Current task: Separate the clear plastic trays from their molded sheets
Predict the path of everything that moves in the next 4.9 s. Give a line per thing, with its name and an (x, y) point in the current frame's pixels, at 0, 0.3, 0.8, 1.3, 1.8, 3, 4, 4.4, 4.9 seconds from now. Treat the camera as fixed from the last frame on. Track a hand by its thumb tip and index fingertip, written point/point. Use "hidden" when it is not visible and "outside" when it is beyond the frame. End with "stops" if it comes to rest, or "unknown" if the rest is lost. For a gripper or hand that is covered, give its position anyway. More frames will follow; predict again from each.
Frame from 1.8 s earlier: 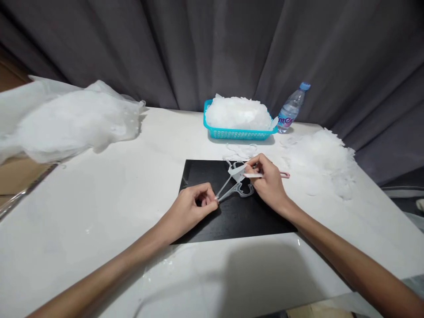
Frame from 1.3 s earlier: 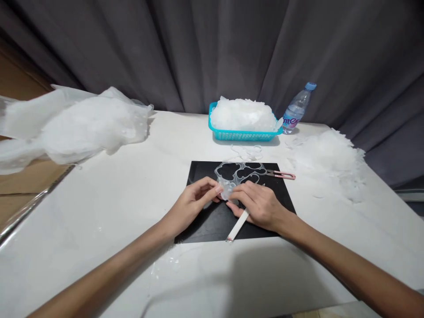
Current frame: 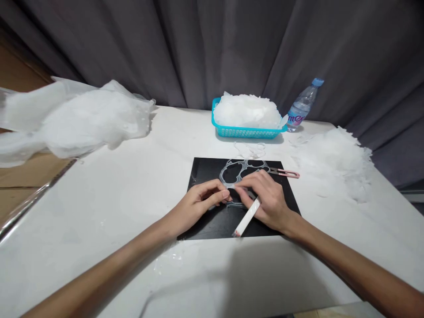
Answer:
white flat craft knife: (247, 217) (279, 166) (247, 237) (247, 204) (264, 199) (251, 214) (250, 222) (249, 227) (267, 197)
small clear plastic tray: (232, 189) (258, 167) (230, 200) (239, 190) (249, 181) (220, 210) (221, 218) (221, 219) (226, 210)
stringy clear plastic sheet remnant: (240, 172) (242, 177) (238, 174) (236, 174) (226, 176) (232, 175) (236, 175) (236, 175) (242, 175)
left hand: (229, 192)/(229, 201) (223, 190)/(223, 201) (231, 189)/(225, 193) (230, 194)/(223, 195) (220, 180)/(199, 181) (231, 202)/(227, 194) (238, 214)/(228, 204) (241, 215)/(229, 207) (235, 210)/(225, 204)
right hand: (240, 188)/(237, 187) (268, 157)/(271, 162) (243, 208)/(240, 212) (243, 181)/(242, 187) (258, 175)/(257, 176) (235, 198)/(235, 200) (236, 202)/(236, 204) (238, 201)/(236, 205) (257, 174)/(255, 173)

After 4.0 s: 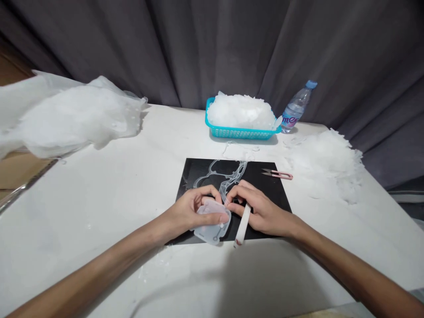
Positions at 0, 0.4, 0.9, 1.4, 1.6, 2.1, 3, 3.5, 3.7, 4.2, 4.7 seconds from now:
white flat craft knife: (242, 225) (241, 231) (260, 199) (242, 195) (276, 148) (259, 147) (230, 145) (237, 98) (241, 117) (253, 185) (255, 183)
small clear plastic tray: (213, 222) (213, 223) (217, 214) (216, 211) (209, 207) (205, 197) (205, 135) (226, 100) hidden hidden hidden
stringy clear plastic sheet remnant: (229, 177) (229, 176) (235, 176) (230, 175) (255, 152) hidden hidden hidden hidden hidden hidden
molded sheet of clear plastic trays: hidden hidden hidden hidden hidden hidden hidden hidden hidden (45, 104) (69, 111)
left hand: (230, 217)/(221, 207) (234, 218)/(222, 209) (226, 213)/(217, 207) (225, 212)/(219, 209) (218, 204)/(210, 202) (209, 191)/(200, 191) (177, 169)/(180, 168) (173, 178)/(174, 179) (171, 175)/(171, 175) (89, 123)/(55, 105) (110, 124)/(94, 110)
right hand: (229, 204)/(229, 206) (231, 204)/(229, 207) (250, 176)/(248, 175) (241, 178)/(239, 180) (267, 141)/(266, 147) unknown

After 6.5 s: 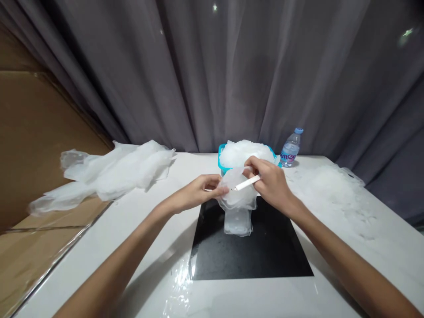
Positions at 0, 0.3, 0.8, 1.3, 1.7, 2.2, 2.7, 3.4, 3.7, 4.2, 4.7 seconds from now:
white flat craft knife: (247, 183) (355, 170) (252, 187) (253, 178) (262, 177) hidden hidden (263, 172) (245, 210) (263, 257) (269, 202)
molded sheet of clear plastic trays: (237, 200) (251, 192) (251, 238) (252, 232) (236, 211) (259, 233) (263, 250) (252, 239) (253, 242) stops
left hand: (232, 192)/(226, 193) (217, 172)/(218, 178) (229, 190)/(222, 191) (241, 181)/(249, 192) (245, 181)/(250, 187) (250, 183)/(269, 199) (253, 203)/(255, 209) (237, 221)/(233, 199) (242, 235)/(238, 206) (244, 243)/(242, 206) (243, 226)/(241, 211)
right hand: (244, 168)/(249, 173) (281, 156)/(291, 176) (253, 190)/(259, 192) (249, 184)/(241, 187) (259, 182)/(248, 190) (275, 196)/(252, 189) (264, 193)/(270, 191) (262, 173)/(264, 181) (248, 209)/(250, 211) (268, 266)/(271, 254) (256, 193)/(249, 205)

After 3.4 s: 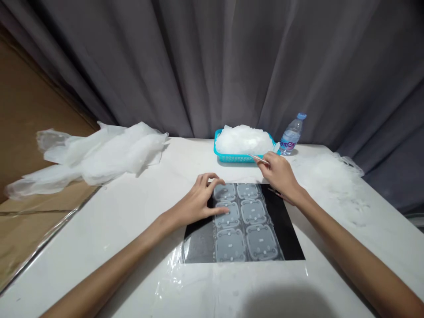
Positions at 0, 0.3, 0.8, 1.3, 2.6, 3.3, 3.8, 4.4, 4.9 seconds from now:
white flat craft knife: (259, 159) (238, 198) (254, 242) (263, 190) (250, 211) (255, 206) (251, 216) (256, 207) (254, 212)
left hand: (229, 208)/(226, 186) (234, 221)/(231, 193) (236, 230)/(235, 194) (235, 213)/(235, 198) (235, 216)/(230, 197) (234, 216)/(233, 195) stops
right hand: (257, 161)/(259, 169) (241, 197)/(243, 198) (258, 250)/(262, 240) (250, 181)/(242, 193) (232, 207)/(232, 209) (236, 206)/(236, 209) (233, 210)/(230, 211) (238, 207)/(236, 209) (236, 209)/(233, 211)

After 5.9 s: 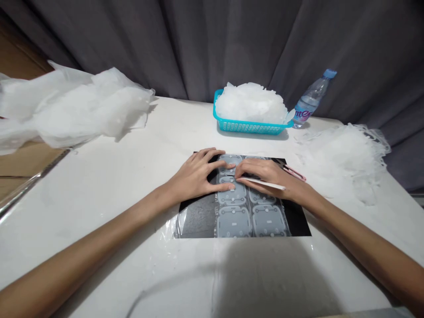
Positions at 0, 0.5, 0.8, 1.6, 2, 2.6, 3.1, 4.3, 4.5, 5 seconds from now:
white flat craft knife: (262, 183) (267, 178) (267, 178) (262, 187) (259, 190) (243, 191) (240, 195) (246, 196) stops
left hand: (234, 190)/(233, 166) (234, 190)/(233, 167) (234, 189)/(233, 166) (233, 190)/(232, 166) (233, 189)/(230, 166) (233, 190)/(230, 163) (230, 177)/(221, 182) (228, 168)/(228, 172) (226, 162)/(225, 174) (225, 163)/(219, 175)
right hand: (241, 180)/(238, 183) (244, 180)/(242, 181) (245, 180)/(244, 181) (239, 181)/(236, 183) (233, 183)/(227, 181) (229, 176)/(227, 174) (234, 173)/(234, 175) (235, 177)/(234, 173) stops

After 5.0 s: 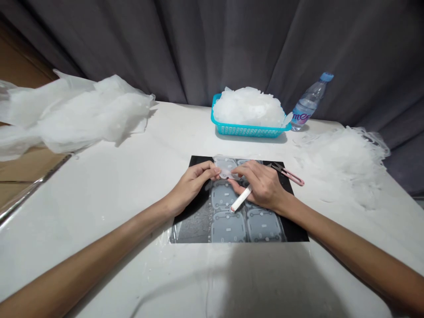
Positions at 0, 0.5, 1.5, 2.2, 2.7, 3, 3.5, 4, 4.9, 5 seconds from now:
white flat craft knife: (241, 199) (233, 194) (251, 174) (248, 167) (244, 173) (252, 173) (254, 176) (234, 173) (252, 157) (248, 166)
small clear plastic tray: (225, 167) (222, 169) (223, 173) (225, 170) (225, 173) (225, 174) (227, 182) (228, 187) (227, 178) (225, 181)
left hand: (221, 167)/(216, 180) (222, 171)/(218, 187) (228, 171)/(221, 175) (230, 169)/(230, 168) (241, 183)/(236, 185) (239, 184)/(233, 179) (235, 176)/(229, 179) (237, 183)/(236, 187) (224, 173)/(215, 186) (225, 173)/(216, 186)
right hand: (234, 180)/(230, 175) (225, 174)/(227, 178) (240, 164)/(236, 162) (240, 179)/(245, 176) (242, 175)/(236, 170) (245, 180)/(240, 176) (244, 178)/(236, 175) (232, 175)/(230, 175) (237, 162)/(239, 168) (237, 170)/(240, 175)

